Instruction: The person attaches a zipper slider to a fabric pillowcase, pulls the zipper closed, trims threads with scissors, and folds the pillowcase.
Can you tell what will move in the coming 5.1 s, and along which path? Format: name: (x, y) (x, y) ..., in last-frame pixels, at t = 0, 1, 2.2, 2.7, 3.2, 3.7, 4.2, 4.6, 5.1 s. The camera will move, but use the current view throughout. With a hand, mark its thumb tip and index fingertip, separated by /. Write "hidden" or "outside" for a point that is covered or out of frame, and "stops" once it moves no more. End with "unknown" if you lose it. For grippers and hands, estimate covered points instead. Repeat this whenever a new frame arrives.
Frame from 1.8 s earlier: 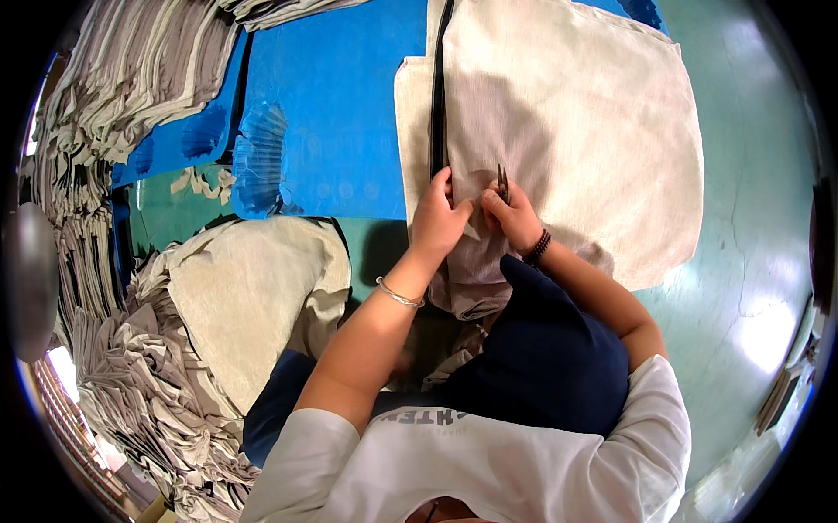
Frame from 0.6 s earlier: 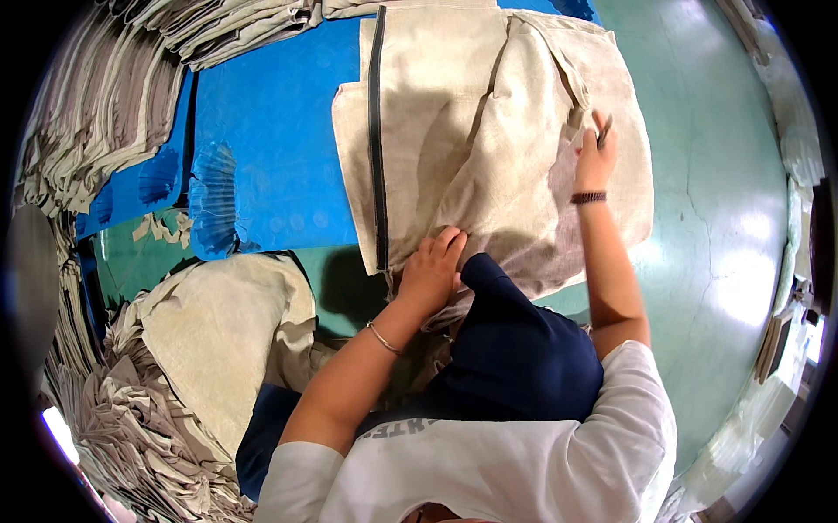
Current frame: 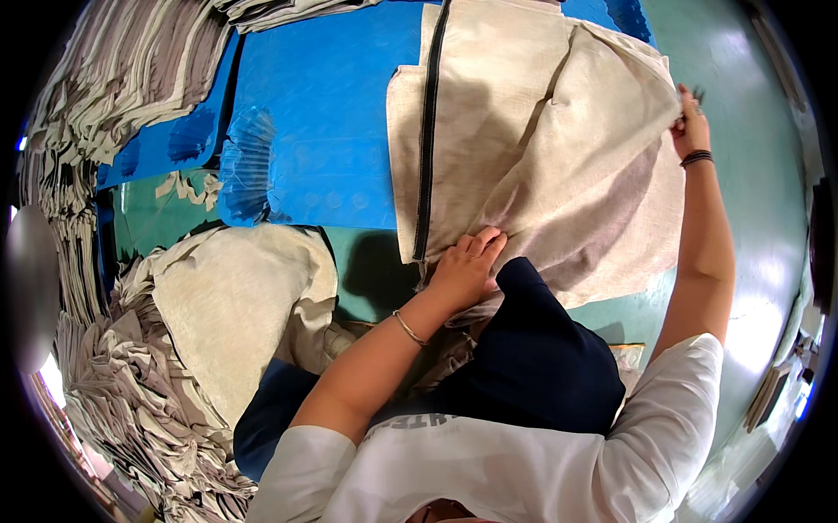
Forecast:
beige zippered pillowcase: (537, 144) (561, 145) (555, 156) (576, 128) (581, 143) (579, 144) (577, 144) (579, 144) (571, 152)
small metal thread snips: (693, 102) (485, 96) (513, 217) (548, 160) (535, 102) (539, 103) (536, 98) (534, 98) (558, 94)
left hand: (491, 284)/(503, 240) (488, 262)/(501, 240) (488, 109)/(475, 92) (493, 102)/(485, 81) (497, 112)/(490, 92) (502, 114)/(499, 96) (502, 112)/(497, 93) (508, 112)/(506, 97) (509, 119)/(510, 98)
right hand: (681, 96)/(677, 88) (482, 124)/(494, 85) (524, 224)/(507, 210) (542, 176)/(548, 145) (535, 119)/(555, 101) (541, 121)/(562, 104) (539, 115)/(560, 99) (536, 116)/(556, 100) (537, 114)/(555, 81)

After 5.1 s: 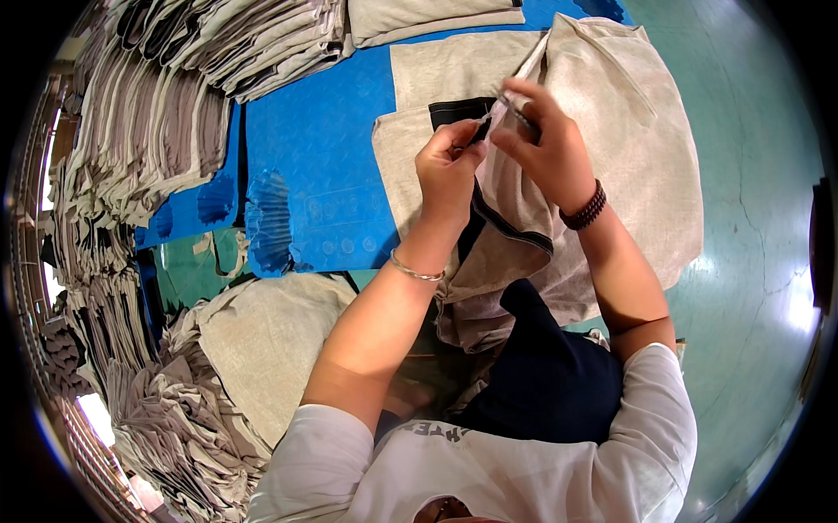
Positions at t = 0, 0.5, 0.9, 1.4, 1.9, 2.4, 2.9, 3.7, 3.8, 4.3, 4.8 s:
beige zippered pillowcase: (550, 163) (538, 173) (549, 170) (551, 167) (550, 167) (550, 166) (546, 166) (547, 165) (547, 165) (547, 165) (532, 173)
small metal thread snips: (516, 111) (536, 94) (439, 217) (502, 136) (489, 129) (504, 132) (501, 133) (492, 145) (492, 145) (497, 148) (534, 127)
left hand: (481, 146)/(478, 125) (475, 141)/(483, 124) (470, 135)/(474, 131) (473, 138)/(471, 127) (475, 141)/(473, 129) (480, 142)/(475, 134) (471, 141)/(470, 139) (479, 148)/(476, 142) (478, 150)/(476, 144) (479, 150)/(478, 141) (388, 106)/(394, 104)
right hand: (500, 137)/(510, 98) (510, 105)/(511, 116) (431, 231)/(417, 203) (498, 153)/(512, 127) (496, 139)/(514, 129) (507, 140)/(530, 126) (504, 145)/(529, 130) (497, 158)/(518, 139) (499, 157)/(519, 139) (503, 156)/(522, 138) (538, 139)/(545, 137)

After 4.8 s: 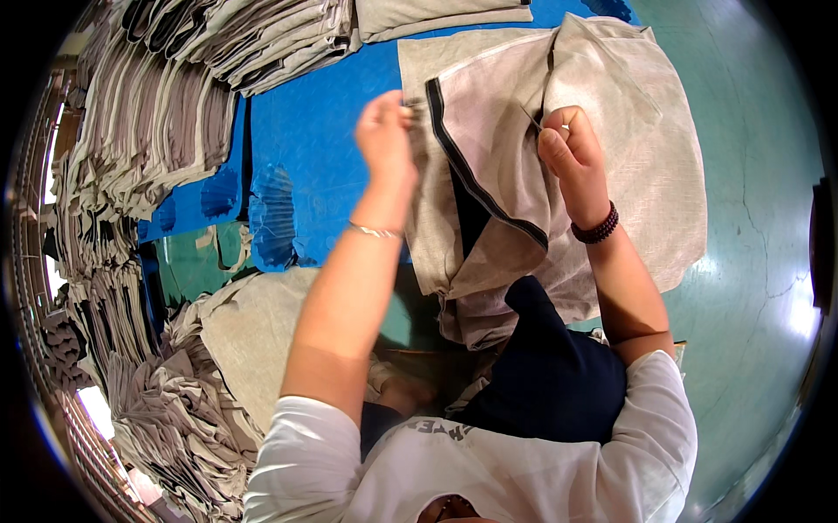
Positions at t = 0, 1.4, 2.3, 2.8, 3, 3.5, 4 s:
beige zippered pillowcase: (537, 170) (546, 169) (557, 171) (553, 180) (553, 181) (545, 185) (549, 179)
small metal thread snips: (540, 124) (631, 232) (621, 231) (645, 198) (642, 198) (610, 193) (557, 217)
left hand: (393, 102)/(399, 99) (445, 265)/(432, 240) (497, 328)/(513, 312) (416, 297)/(423, 300) (415, 294)/(421, 291) (432, 293)/(433, 276) (511, 240)/(505, 218)
right hand: (543, 136)/(550, 134) (607, 220)/(611, 199) (617, 212)/(609, 201) (625, 192)/(630, 168) (622, 193)/(628, 171) (583, 204)/(591, 176) (532, 237)/(525, 211)

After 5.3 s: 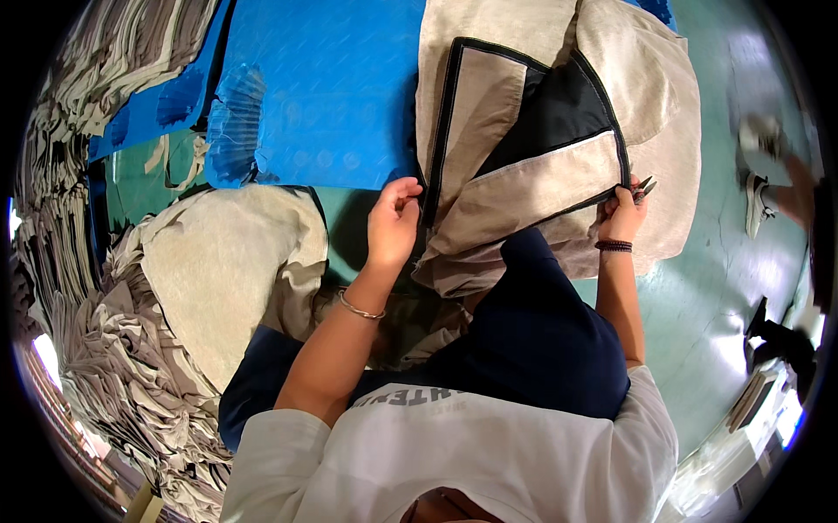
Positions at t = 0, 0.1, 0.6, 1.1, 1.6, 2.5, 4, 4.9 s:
beige zippered pillowcase: (557, 141) (558, 143) (555, 145) (553, 147) (554, 142) (598, 124) (599, 143) (606, 142)
small metal thread snips: (643, 191) (645, 190) (644, 189) (644, 188) (644, 189) (594, 133) (586, 93) hidden
left hand: (413, 202)/(414, 187) (416, 209)/(418, 196) (435, 226)/(433, 216) (425, 235)/(435, 214) (424, 222)/(413, 218) (488, 242)/(511, 216) (479, 241)/(507, 214) (478, 244)/(509, 215)
right hand: (617, 188)/(627, 178) (619, 188)/(629, 179) (619, 187)/(628, 178) (621, 186)/(629, 179) (619, 187)/(628, 180) (583, 140)/(582, 128) (601, 114)/(607, 100) (592, 66)/(603, 75)

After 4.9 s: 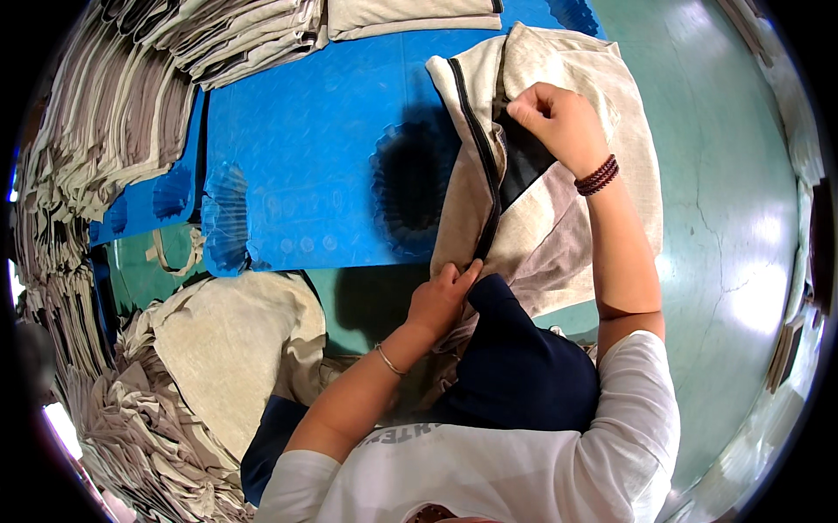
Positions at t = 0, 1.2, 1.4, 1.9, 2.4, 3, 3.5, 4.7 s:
beige zippered pillowcase: (547, 177) (561, 177) (551, 178) (510, 180) (514, 181) (518, 181) (524, 182) (517, 180)
small metal thread snips: hidden (609, 193) (607, 175) (475, 165) (611, 226) (627, 222) (659, 269) hidden
left hand: (456, 297)/(478, 265) (448, 304)/(458, 282) (413, 299)/(413, 289) (385, 278)/(377, 272) (402, 276)/(394, 276) (421, 142)/(416, 143) (383, 105)/(385, 100) (413, 287)/(399, 274)
right hand: (512, 113)/(528, 116) (585, 181)/(594, 190) (575, 170)/(578, 165) (489, 155)/(481, 148) (603, 217)/(600, 200) (606, 224)/(611, 205) (628, 258)/(642, 251) (591, 267)/(580, 255)

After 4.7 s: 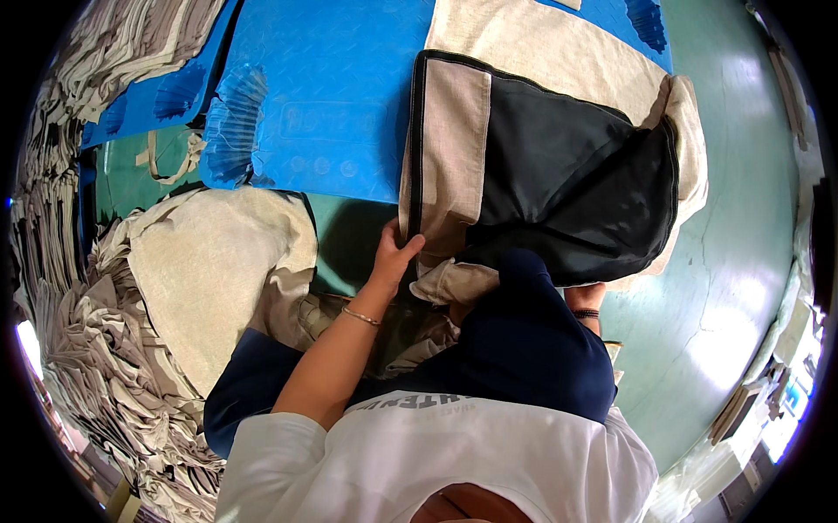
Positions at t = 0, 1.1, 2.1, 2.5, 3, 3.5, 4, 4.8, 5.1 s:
beige zippered pillowcase: (550, 157) (555, 146) (549, 144) (537, 147) (546, 163) (681, 59) hidden (522, 197) (547, 200)
small metal thread snips: hidden (545, 184) (462, 91) (564, 272) (699, 248) hidden (789, 249) (722, 301) (721, 323)
left hand: (421, 236)/(406, 219) (418, 249)/(423, 245) (395, 233)/(411, 229) (440, 283)/(429, 263) (422, 247)/(435, 223) outside unknown
right hand: (595, 263)/(586, 248) (564, 159)/(545, 141) (451, 106)/(432, 100) (547, 271)/(543, 267) (604, 293)/(593, 273) unknown

